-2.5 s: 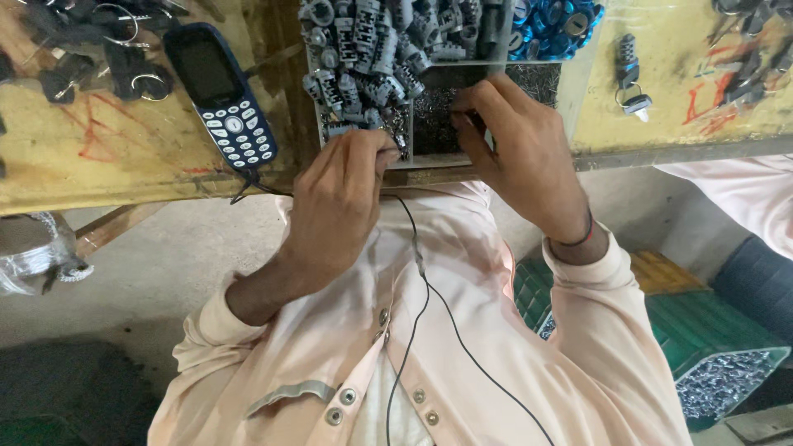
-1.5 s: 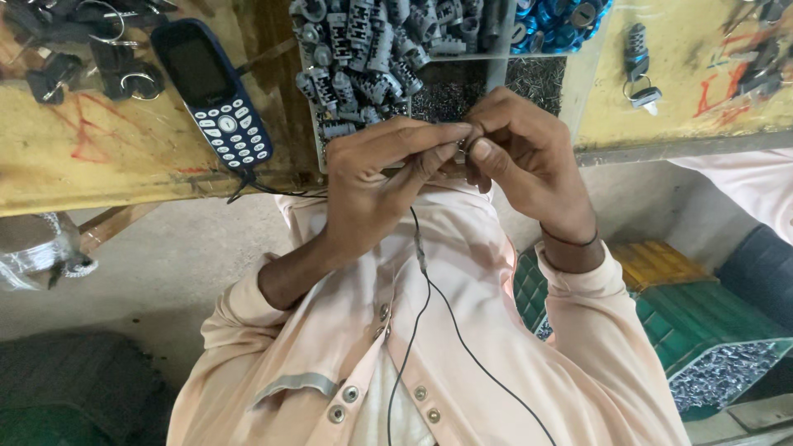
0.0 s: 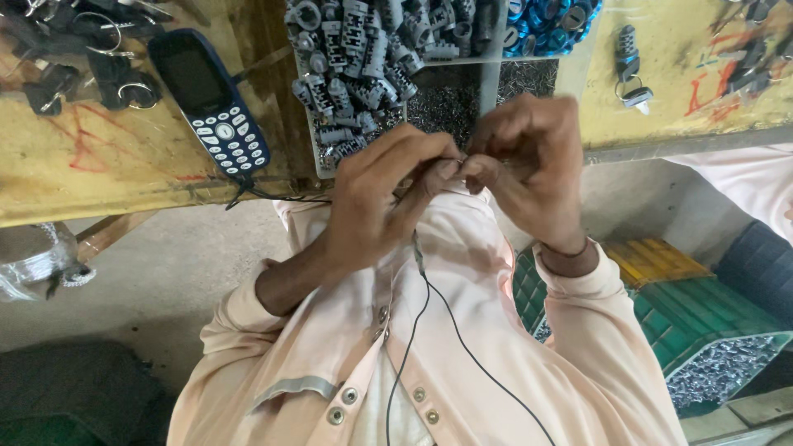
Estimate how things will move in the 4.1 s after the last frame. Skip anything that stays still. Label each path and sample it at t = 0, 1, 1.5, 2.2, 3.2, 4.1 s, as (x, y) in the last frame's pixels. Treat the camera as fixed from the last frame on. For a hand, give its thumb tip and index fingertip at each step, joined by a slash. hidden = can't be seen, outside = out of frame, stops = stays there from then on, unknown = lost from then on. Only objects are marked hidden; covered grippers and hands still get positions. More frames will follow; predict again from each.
gray lock cylinder: hidden hidden hidden hidden outside (461, 149)
left hand: (437, 167)/(447, 148) (457, 161)/(455, 150) (458, 170)/(456, 159) (451, 163)/(451, 150) (443, 177)/(446, 175) (450, 160)/(436, 162)
right hand: (460, 160)/(481, 133) (513, 119)/(522, 110) (536, 119)/(541, 109) (464, 165)/(480, 155) (482, 31)/(500, 0) (484, 149)/(466, 132)

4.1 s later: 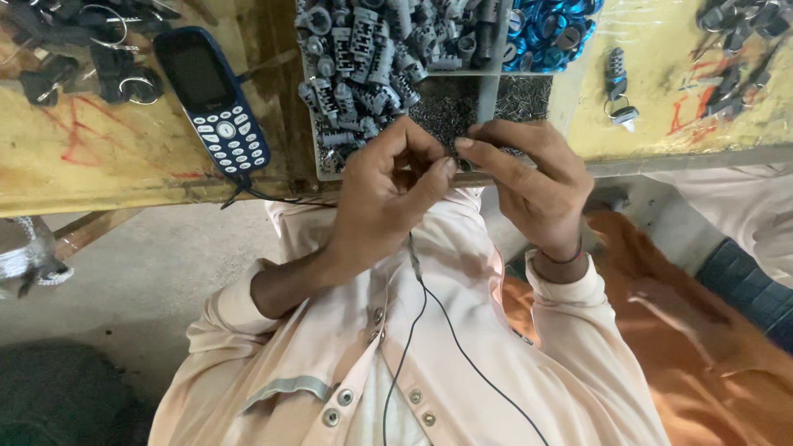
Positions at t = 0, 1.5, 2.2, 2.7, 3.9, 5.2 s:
key ring with black keys and attached lock cylinder: (618, 90) (618, 90) (618, 90) (618, 90) (471, 141) hidden
blue metal cap: hidden hidden (474, 174) (475, 196) (473, 193) hidden
left hand: (450, 168)/(436, 169) (456, 192)/(459, 179) (455, 187)/(446, 185) (473, 208)/(478, 179) (471, 213)/(473, 174) (369, 168)/(372, 161)
right hand: (482, 159)/(466, 141) (569, 68)/(569, 50) (487, 179)/(492, 167) (511, 191)/(499, 124) (446, 230)/(519, 166) (436, 143)/(452, 132)

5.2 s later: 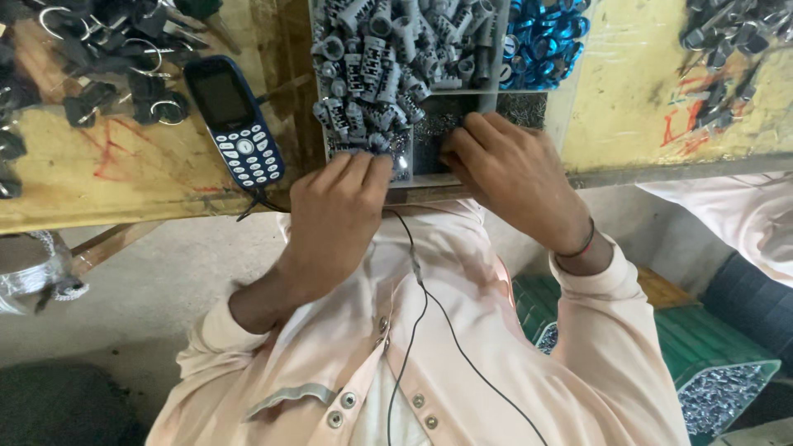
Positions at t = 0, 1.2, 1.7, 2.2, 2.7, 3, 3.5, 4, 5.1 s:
left hand: (377, 182)/(380, 176) (444, 181)/(447, 163) (452, 177)/(461, 158) (440, 175)/(448, 162) (445, 186)/(446, 179) (444, 185)/(442, 177) (449, 195)/(449, 183) (452, 183)/(459, 175) (439, 195)/(444, 193)
right hand: (441, 159)/(456, 147) (472, 165)/(466, 165) (474, 172)/(468, 167) (468, 176)/(467, 163) (486, 162)/(491, 149) (512, 145)/(522, 135) (532, 140)/(536, 129) (466, 188)/(477, 178) (489, 25)/(509, 20)

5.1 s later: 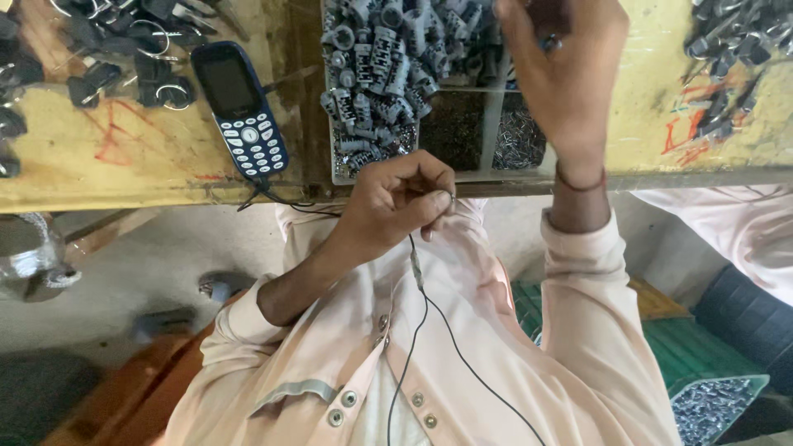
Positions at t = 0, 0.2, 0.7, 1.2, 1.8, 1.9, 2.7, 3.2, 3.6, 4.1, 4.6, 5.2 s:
gray lock cylinder: hidden (468, 166) (463, 169) (455, 173) (450, 173) (447, 172) (460, 177) (469, 181) hidden hidden hidden hidden
blue metal cap: hidden hidden hidden hidden hidden hidden (562, 64) (483, 184) (463, 196) (443, 172) (451, 178) (464, 194)
left hand: (443, 195)/(449, 194) (442, 178)/(449, 176) (454, 188)/(444, 187) (449, 179)/(435, 181) (444, 178)/(431, 177) (445, 177)/(432, 173) (443, 195)/(459, 185) (461, 205)/(461, 192) (451, 218)/(467, 196) (435, 177)/(447, 155) (427, 178)/(449, 154) (464, 192)/(478, 163)
right hand: (500, 28)/(520, 23) (479, 172)/(501, 144) (481, 167)/(467, 157) (479, 181)/(460, 163) (477, 173)/(465, 160) (473, 173)/(463, 159) (578, 65)/(575, 64) (499, 188)/(490, 174) (469, 202)/(477, 161) (483, 85)/(485, 73) (536, 60)/(518, 51) (691, 71)/(701, 68)

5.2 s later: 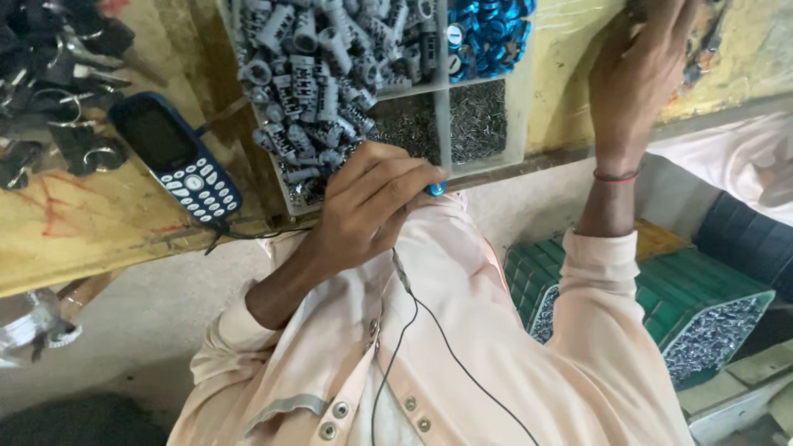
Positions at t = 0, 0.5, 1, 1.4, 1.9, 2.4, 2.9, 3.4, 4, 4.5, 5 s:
blue metal cap: (436, 188) (425, 188) (428, 190) (420, 184) (496, 139) (592, 81) stops
black-headed keys on a ring: hidden (593, 21) (518, 103) (449, 179) (626, 93) (565, 103) stops
left hand: (431, 193)/(437, 166) (423, 194)/(432, 172) (425, 200)/(432, 175) (402, 199)/(415, 170) (409, 206)/(396, 175) (339, 196)/(343, 175) (354, 194)/(345, 190) (351, 197)/(354, 179) (391, 186)/(395, 169) (397, 179)/(403, 167) (414, 184)/(424, 166)
right hand: (653, 16)/(663, 11) (632, 38)/(630, 21) (610, 14)/(625, 2) (465, 182)/(453, 160) (566, 112)/(593, 52) (403, 163)/(411, 146) (399, 163)/(403, 146) (416, 143)/(416, 133) (431, 153)/(432, 144) (437, 165)/(434, 160) (438, 179)/(434, 173)

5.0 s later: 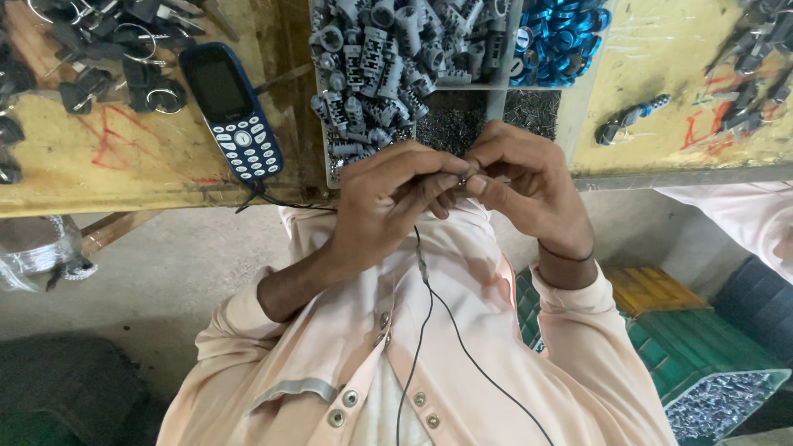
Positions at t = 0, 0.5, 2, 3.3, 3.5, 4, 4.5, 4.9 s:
gray lock cylinder: hidden hidden hidden hidden (465, 15) (481, 59) (464, 179) (472, 174)
left hand: (449, 182)/(462, 165) (444, 182)/(445, 166) (443, 177)/(451, 170) (436, 199)/(442, 194) (440, 199)/(444, 197) (446, 197)/(452, 192) (450, 187)/(442, 186) (459, 186)/(455, 162)
right hand: (472, 181)/(469, 176) (465, 176)/(482, 153) (463, 188)/(472, 176) (486, 128)/(486, 112) (478, 32)/(484, 7) (485, 86)/(499, 61) (483, 173)/(468, 160) (463, 188)/(470, 151)

